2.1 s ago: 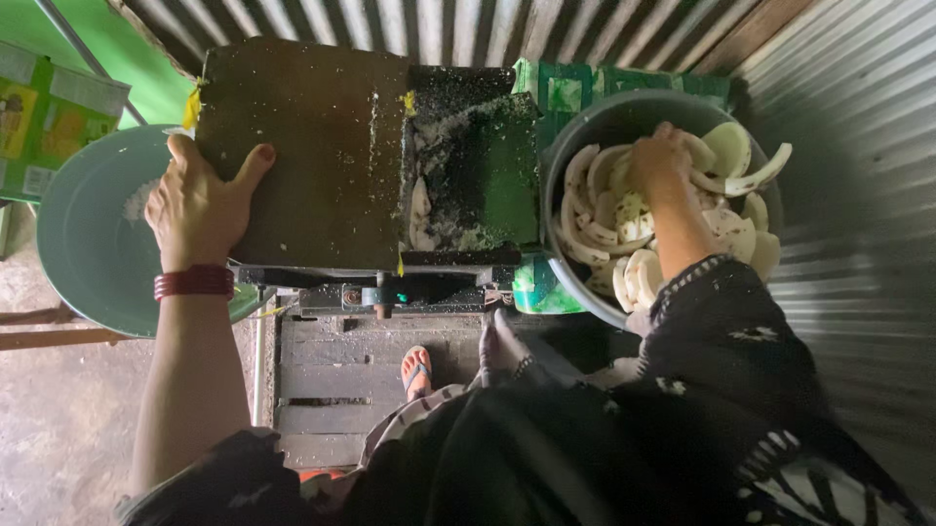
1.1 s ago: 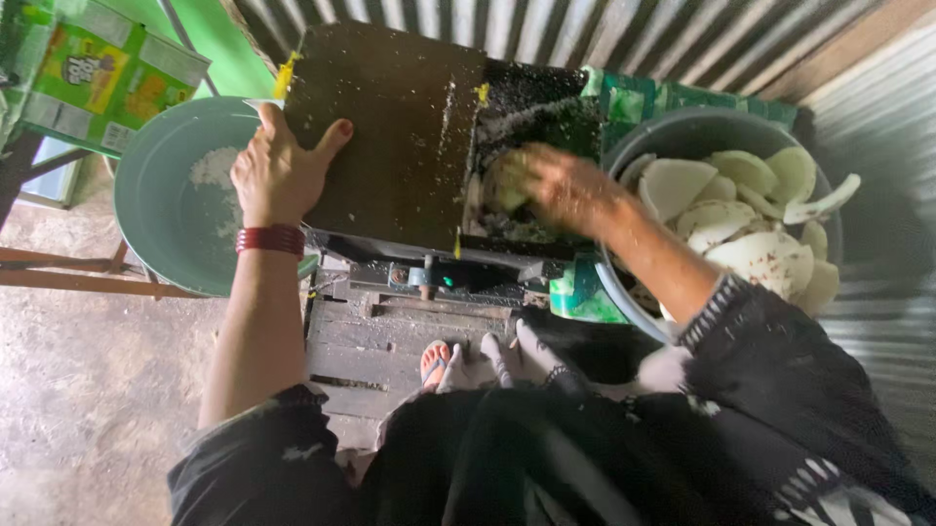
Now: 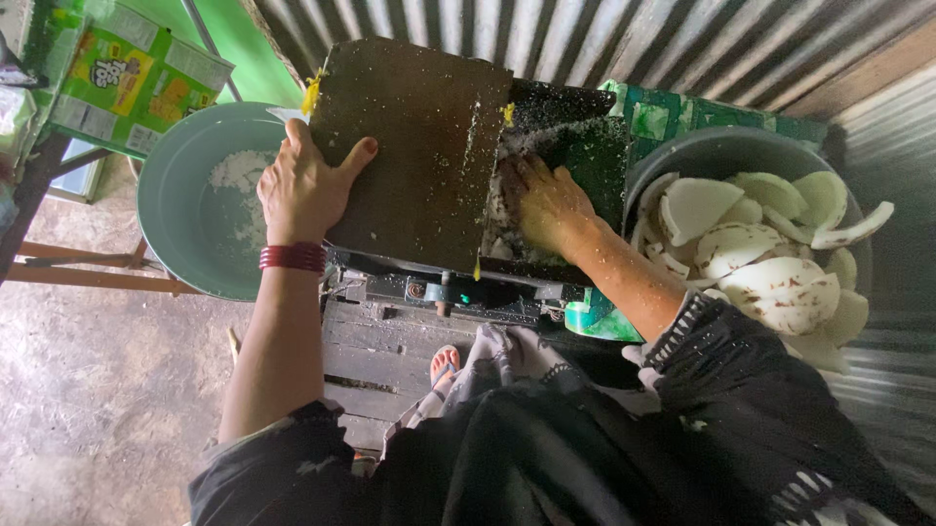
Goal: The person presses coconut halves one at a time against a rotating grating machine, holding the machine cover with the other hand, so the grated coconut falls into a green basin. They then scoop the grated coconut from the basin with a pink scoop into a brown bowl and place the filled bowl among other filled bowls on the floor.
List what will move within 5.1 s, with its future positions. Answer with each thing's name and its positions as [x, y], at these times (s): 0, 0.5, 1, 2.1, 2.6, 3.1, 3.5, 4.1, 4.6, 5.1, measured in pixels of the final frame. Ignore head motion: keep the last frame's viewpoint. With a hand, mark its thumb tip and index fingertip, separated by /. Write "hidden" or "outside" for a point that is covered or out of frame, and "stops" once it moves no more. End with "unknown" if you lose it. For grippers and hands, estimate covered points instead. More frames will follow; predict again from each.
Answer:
white coconut piece: [507, 190] [514, 198] [510, 205] [502, 210] [504, 207] hidden hidden hidden hidden hidden
white coconut wedge: [698, 207] [698, 207] [698, 207] [698, 207] [698, 207] [698, 207] [698, 207] [699, 208] [529, 159] [514, 201]
right hand: [529, 209]/[508, 162] [545, 205]/[556, 194] [542, 212]/[543, 203] [515, 213]/[519, 203] [537, 202]/[537, 197] [522, 217]/[525, 212] [516, 189]/[521, 185] [690, 210]/[714, 190] [564, 145]/[537, 112] [523, 234]/[513, 169]

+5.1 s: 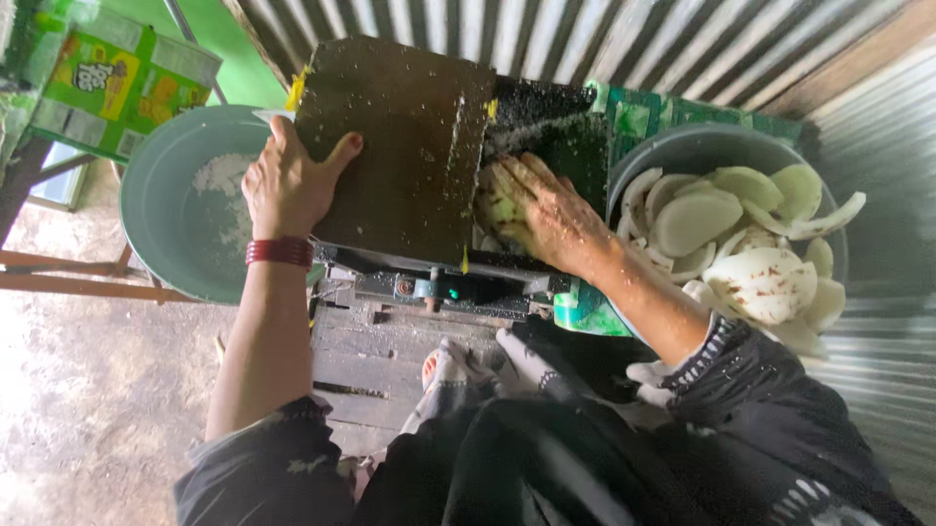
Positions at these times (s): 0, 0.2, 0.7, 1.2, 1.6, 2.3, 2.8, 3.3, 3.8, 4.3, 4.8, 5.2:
left hand: [359, 140]/[284, 134] [357, 142]/[284, 137] [356, 143]/[280, 137] [357, 143]/[283, 139] [366, 133]/[295, 128] [368, 139]/[287, 102] [361, 151]/[290, 133] stops
right hand: [511, 231]/[500, 168] [522, 220]/[499, 166] [514, 198]/[504, 154] [509, 216]/[500, 169] [510, 198]/[509, 169] [517, 208]/[514, 168] [522, 216]/[506, 182] [518, 218]/[511, 187] [525, 199]/[501, 186] [516, 211]/[520, 205] [542, 194]/[539, 188] [533, 202]/[526, 193]

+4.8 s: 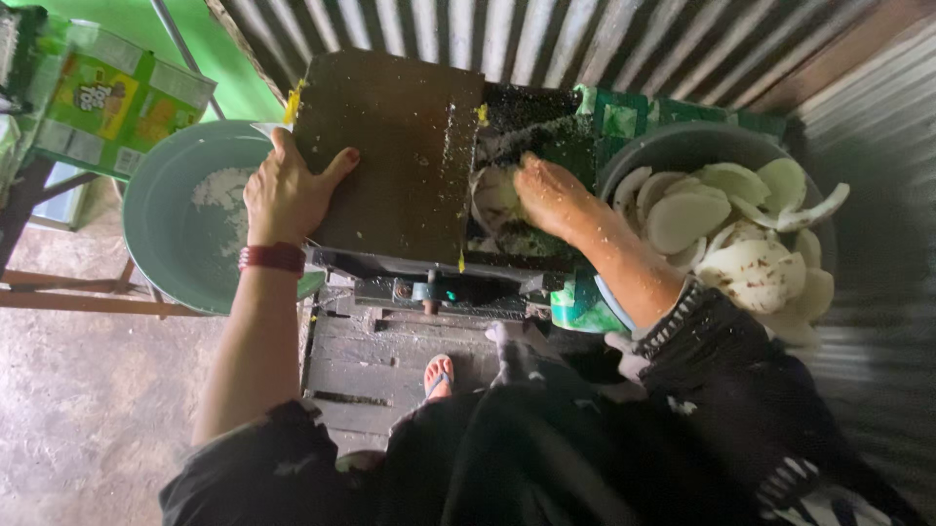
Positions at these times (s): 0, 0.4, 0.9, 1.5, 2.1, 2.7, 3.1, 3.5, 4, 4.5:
oval white coconut piece: [684, 221] [684, 221] [684, 221] [684, 221] [684, 221] [684, 221] [684, 221] [690, 214] [584, 143] [515, 174]
right hand: [536, 197]/[533, 192] [527, 205]/[520, 196] [513, 210]/[511, 205] [526, 201]/[524, 200] [517, 212]/[516, 213] [502, 210]/[501, 210] [565, 153]/[568, 157] [660, 208]/[659, 194] [619, 150]/[611, 126] [520, 204]/[524, 134]

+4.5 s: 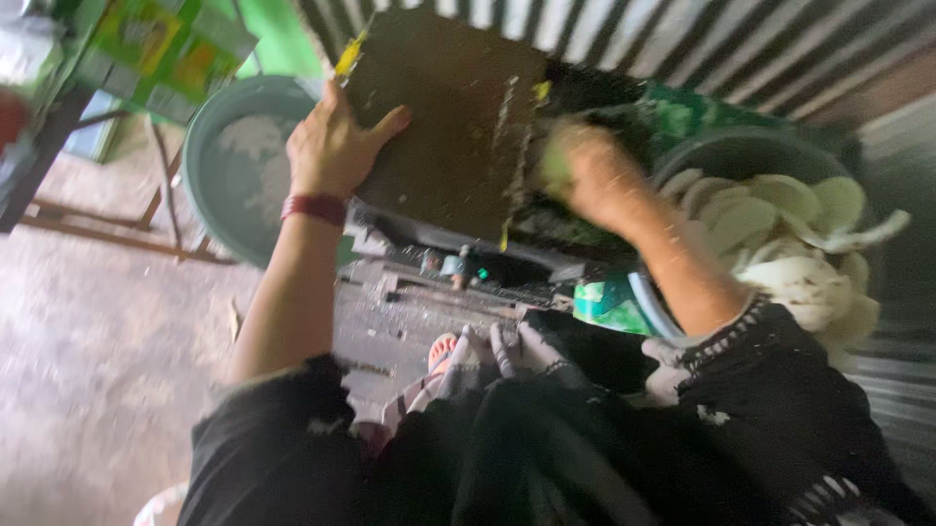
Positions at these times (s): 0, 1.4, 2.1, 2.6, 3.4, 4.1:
green plastic basin: [260, 169] [260, 169] [298, 183] [302, 181] [269, 187] [287, 171]
oval white coconut piece: [557, 161] [548, 178] hidden hidden hidden hidden
left hand: [408, 115]/[340, 95] [344, 104]/[344, 93] [255, 245]/[206, 242] [250, 231]/[214, 213] [208, 203]/[142, 196] [265, 239]/[180, 235]
right hand: [552, 194]/[567, 122] [563, 197]/[559, 158] [711, 223]/[721, 231] [719, 240]/[731, 239] [714, 263]/[725, 248] [688, 235]/[689, 200]

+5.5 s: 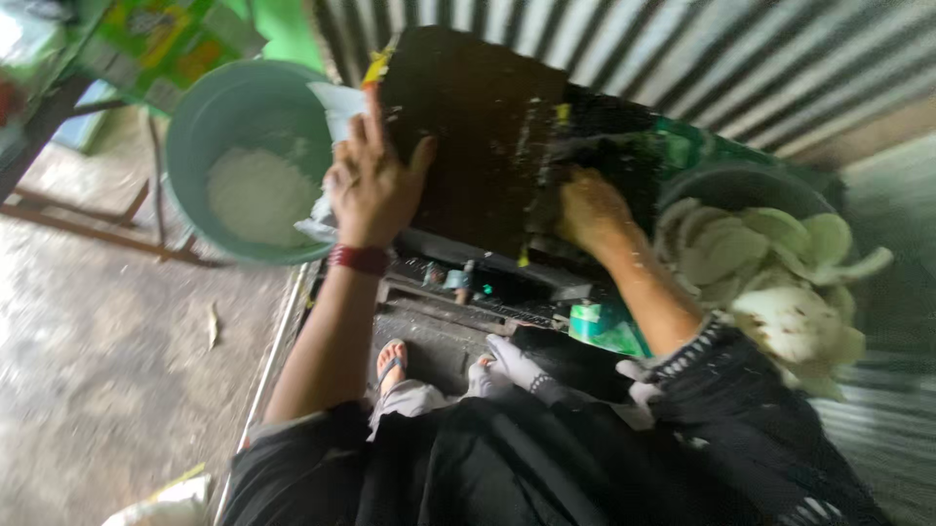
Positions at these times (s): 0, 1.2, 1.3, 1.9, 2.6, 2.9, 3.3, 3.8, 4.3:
right hand: [562, 227]/[570, 201] [545, 221]/[551, 211] [553, 222]/[562, 206] [595, 204]/[592, 192] [551, 202]/[548, 185] [556, 215]/[562, 199] [544, 213]/[548, 206] [528, 221]/[536, 209] [531, 216]/[543, 200]

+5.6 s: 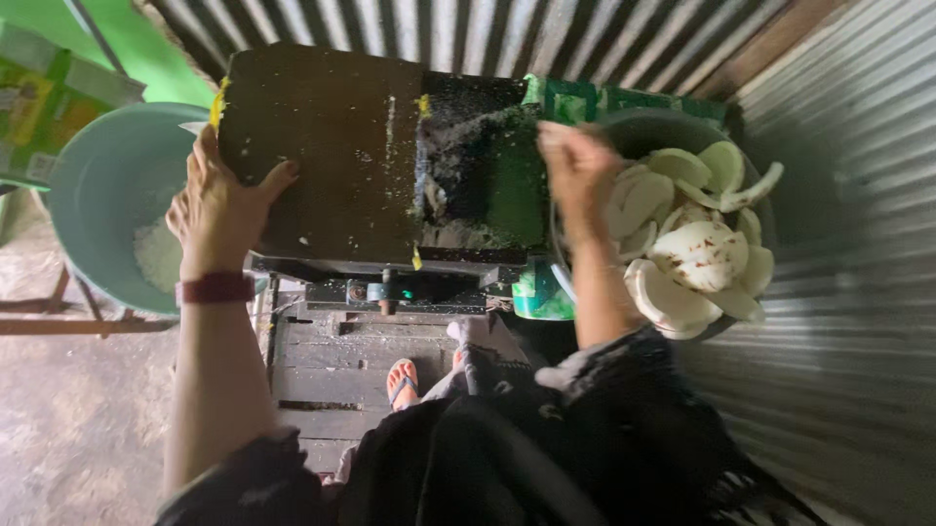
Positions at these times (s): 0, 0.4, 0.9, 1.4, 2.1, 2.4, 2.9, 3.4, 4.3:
brown-flecked coconut piece: [642, 202] [652, 190] [685, 136] [472, 165] [459, 181] [458, 185] [454, 185] [458, 183] [452, 192]
left hand: [299, 173]/[209, 124] [305, 149]/[209, 114] [306, 144]/[220, 114] [304, 145]/[223, 116] [305, 147]/[225, 122] [306, 149]/[226, 121] [310, 149]/[229, 123] stops
right hand: [545, 140]/[544, 129] [606, 172]/[612, 163] [708, 159]/[708, 127] [496, 161]/[496, 134] [469, 205]/[473, 160] [480, 198]/[470, 168] [474, 196]/[471, 177] [488, 191]/[488, 176] [476, 194]/[465, 185]

